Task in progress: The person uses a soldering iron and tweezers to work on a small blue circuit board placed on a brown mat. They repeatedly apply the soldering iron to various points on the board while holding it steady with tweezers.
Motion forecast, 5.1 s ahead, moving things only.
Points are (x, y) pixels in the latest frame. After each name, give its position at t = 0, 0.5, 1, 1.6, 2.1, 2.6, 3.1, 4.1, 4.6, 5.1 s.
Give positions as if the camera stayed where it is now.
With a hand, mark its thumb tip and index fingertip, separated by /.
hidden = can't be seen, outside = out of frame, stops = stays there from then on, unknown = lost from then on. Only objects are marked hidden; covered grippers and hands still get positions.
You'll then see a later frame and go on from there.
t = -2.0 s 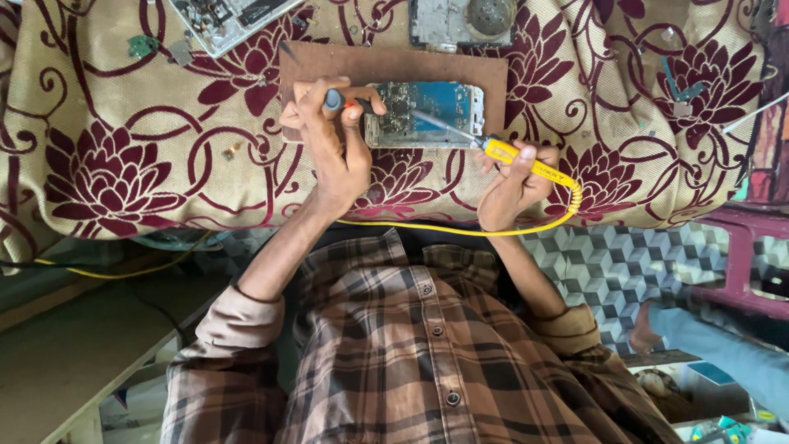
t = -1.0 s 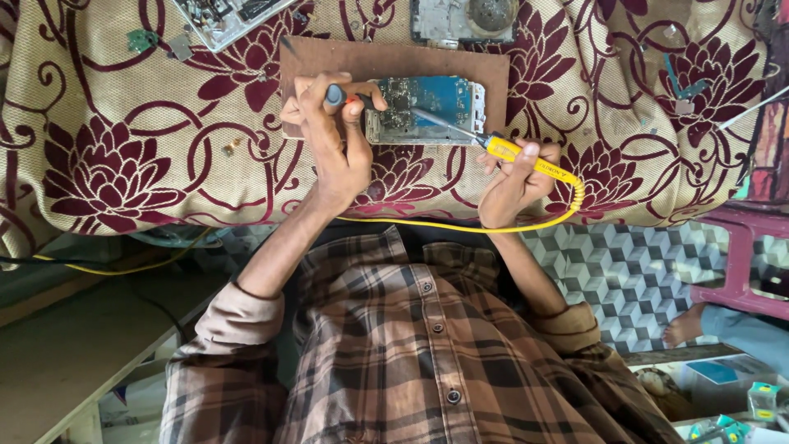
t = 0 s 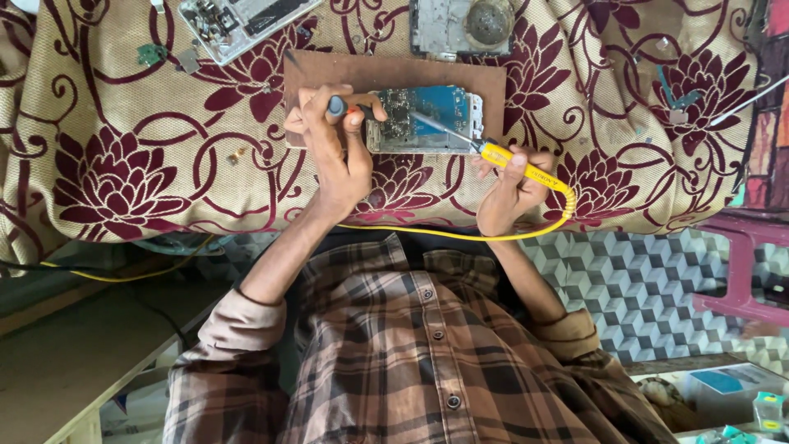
yellow soldering iron: (494, 154) (496, 158) (495, 154) (499, 156) (496, 157) (494, 155) (492, 151) (497, 154) (493, 155) (510, 150)
grey and orange screwdriver: (351, 109) (350, 107) (350, 108) (350, 107) (350, 106) (346, 104) (344, 102) (339, 97) (340, 97) (330, 98)
left hand: (356, 109)/(350, 85) (354, 106)/(348, 85) (353, 104)/(348, 82) (353, 106)/(349, 82) (352, 104)/(347, 81) (349, 102)/(346, 78) (346, 102)/(343, 75) (338, 99)/(336, 74) (338, 95)/(337, 68) (316, 92)/(315, 70)
right hand: (519, 158)/(511, 158) (525, 158)/(516, 160) (517, 157)/(511, 159) (530, 156)/(518, 156) (520, 159)/(513, 160) (519, 159)/(512, 157) (515, 157)/(510, 154) (524, 158)/(515, 159) (517, 160)/(513, 154) (539, 159)/(525, 146)

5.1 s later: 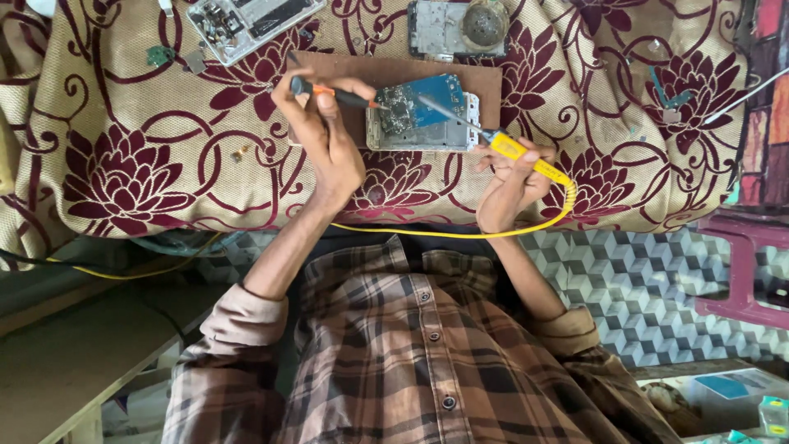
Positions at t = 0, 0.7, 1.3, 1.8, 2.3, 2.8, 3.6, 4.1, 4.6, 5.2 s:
yellow soldering iron: (505, 146) (545, 136) stops
grey and orange screwdriver: (330, 92) (369, 90) (361, 62) (365, 58) (410, 41) (434, 28) (444, 29) (405, 45) (360, 58) (366, 87)
blue circuit board: (422, 105) (425, 104) (418, 102) (420, 108) (430, 112) (439, 110) (434, 107) (430, 120) (430, 120) (437, 130)
left hand: (318, 87)/(317, 66) (369, 89)/(375, 72) (351, 59)/(357, 48) (356, 55)/(370, 34) (402, 39)/(412, 22) (423, 32)/(440, 11) (435, 14)/(453, 5) (397, 38)/(415, 10) (352, 42)/(366, 25) (362, 83)/(363, 71)
right hand: (534, 154)/(520, 143) (585, 146)/(555, 136) (580, 148)/(553, 135) (579, 146)/(551, 134) (588, 145)/(554, 133) (590, 143)/(559, 133) (587, 144)/(556, 134) stops

